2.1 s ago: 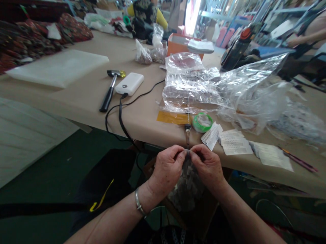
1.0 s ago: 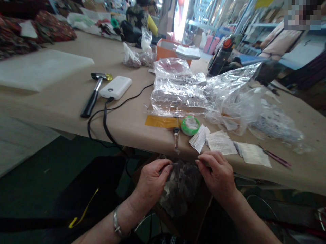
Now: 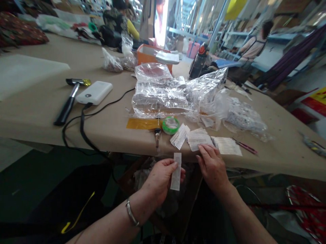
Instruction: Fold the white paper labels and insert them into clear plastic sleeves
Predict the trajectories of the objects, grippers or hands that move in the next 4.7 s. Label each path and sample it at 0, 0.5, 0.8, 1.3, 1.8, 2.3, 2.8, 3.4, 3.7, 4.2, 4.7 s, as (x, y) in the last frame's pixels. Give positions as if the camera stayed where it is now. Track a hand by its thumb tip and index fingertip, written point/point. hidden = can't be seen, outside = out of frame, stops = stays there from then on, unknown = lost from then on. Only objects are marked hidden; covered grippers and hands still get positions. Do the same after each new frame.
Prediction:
white paper label bundle: (176, 171) (180, 174) (181, 176) (182, 178) (182, 181) (178, 181) (176, 183) (177, 196) (173, 205) (176, 217) (169, 204)
left hand: (180, 163)/(181, 165) (184, 164)/(187, 167) (189, 166)/(187, 168) (187, 168)/(187, 170) (186, 170)/(188, 173) (188, 172)/(187, 173) (184, 172)/(184, 174) (188, 185)/(190, 191) (186, 194)/(186, 201) (189, 207)/(190, 215) (180, 194)/(181, 203)
right hand: (199, 157)/(196, 146) (200, 162)/(196, 161) (185, 183)/(178, 185) (218, 163)/(225, 149) (232, 157)/(229, 153) (183, 188)/(177, 189) (183, 192)/(175, 191) (183, 176)/(187, 180) (182, 182)/(182, 183) (185, 211)/(180, 203) (175, 193)/(171, 177)

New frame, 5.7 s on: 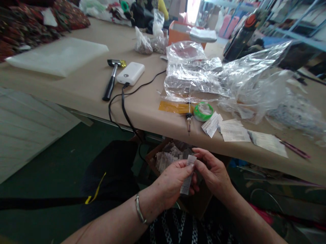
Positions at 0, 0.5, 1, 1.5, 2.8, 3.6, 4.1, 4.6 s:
white paper label bundle: (188, 175) (188, 162) (188, 143) (188, 139) hidden hidden hidden hidden
white paper label bundle: hidden hidden hidden hidden (212, 131) (230, 125) (233, 103) (221, 119)
left hand: (197, 165)/(198, 172) (195, 156)/(197, 166) (187, 139)/(189, 142) (186, 138)/(188, 142) (186, 152)/(189, 152) (210, 136)/(220, 142) (203, 155)/(205, 161) (204, 155)/(206, 160)
right hand: (195, 161)/(193, 151) (192, 152)/(193, 156) (191, 141)/(190, 144) (191, 139)/(191, 142) (213, 138)/(210, 134) (229, 133)/(225, 132) (235, 107)/(232, 108) (224, 123)/(221, 122)

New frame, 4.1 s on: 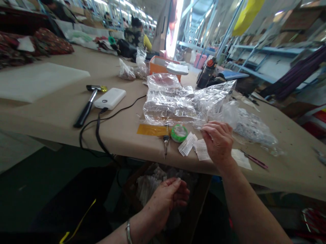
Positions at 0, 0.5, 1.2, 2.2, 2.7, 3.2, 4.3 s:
white paper label bundle: (201, 128) (195, 141) (184, 188) (192, 195) (191, 199) (182, 196) (183, 197)
left hand: (181, 179)/(184, 185) (183, 179)/(185, 184) (191, 178)/(192, 179) (199, 183)/(200, 184) (200, 191)/(202, 190) (186, 182)/(189, 186) (189, 185)/(191, 187)
right hand: (202, 132)/(201, 132) (197, 145)/(195, 144) (205, 167)/(205, 156) (198, 194)/(192, 194) (193, 210)/(187, 216) (183, 149)/(185, 134) (243, 172)/(238, 167)

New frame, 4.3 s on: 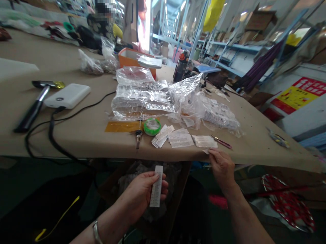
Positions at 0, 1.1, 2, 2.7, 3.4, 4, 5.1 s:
white paper label bundle: (156, 186) (153, 189) (154, 206) (148, 208) (146, 202) (140, 197) (137, 159)
left hand: (162, 175)/(164, 176) (158, 175)/(159, 176) (161, 189)/(166, 196) (158, 193)/(160, 199) (156, 189)/(158, 194) (148, 182)/(150, 192) (134, 156)/(137, 160)
right hand: (211, 154)/(207, 151) (158, 195)/(152, 195) (158, 194)/(154, 189) (155, 196)/(148, 181) (154, 187)/(149, 176) (146, 176)/(150, 180) (140, 158)/(140, 160)

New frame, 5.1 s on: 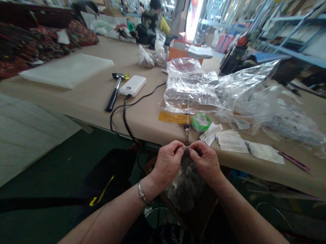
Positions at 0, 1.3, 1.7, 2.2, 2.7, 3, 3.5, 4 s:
white paper label bundle: hidden (209, 137) (211, 135) (206, 162) (206, 170) (212, 174) (210, 176) (208, 177)
left hand: (185, 148)/(187, 152) (183, 161)/(187, 164) (198, 166)/(200, 173) (213, 155)/(213, 156) (212, 162)/(214, 163) (218, 167)/(222, 167) (219, 168)/(224, 171) (216, 168)/(219, 171)
right hand: (190, 150)/(189, 153) (208, 147)/(204, 142) (211, 149)/(204, 145) (212, 178)/(205, 177) (233, 156)/(228, 151) (224, 176)/(219, 176) (233, 179)/(235, 164) (267, 167)/(263, 164)

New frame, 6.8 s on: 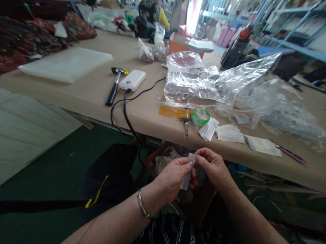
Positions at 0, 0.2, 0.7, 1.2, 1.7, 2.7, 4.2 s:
white paper label bundle: (188, 171) (186, 168) (186, 146) (186, 142) (187, 141) hidden hidden
white paper label: hidden hidden hidden hidden hidden (211, 136) (207, 163)
left hand: (196, 162)/(197, 167) (194, 160)/(195, 169) (185, 145)/(188, 147) (184, 141)/(187, 145) (184, 140)/(187, 144) (207, 152)/(210, 157) (214, 157)/(215, 158)
right hand: (195, 156)/(195, 158) (192, 154)/(194, 158) (189, 144)/(188, 146) (189, 142)/(189, 144) (189, 142)/(188, 142) (214, 152)/(209, 152) (224, 148)/(222, 140)

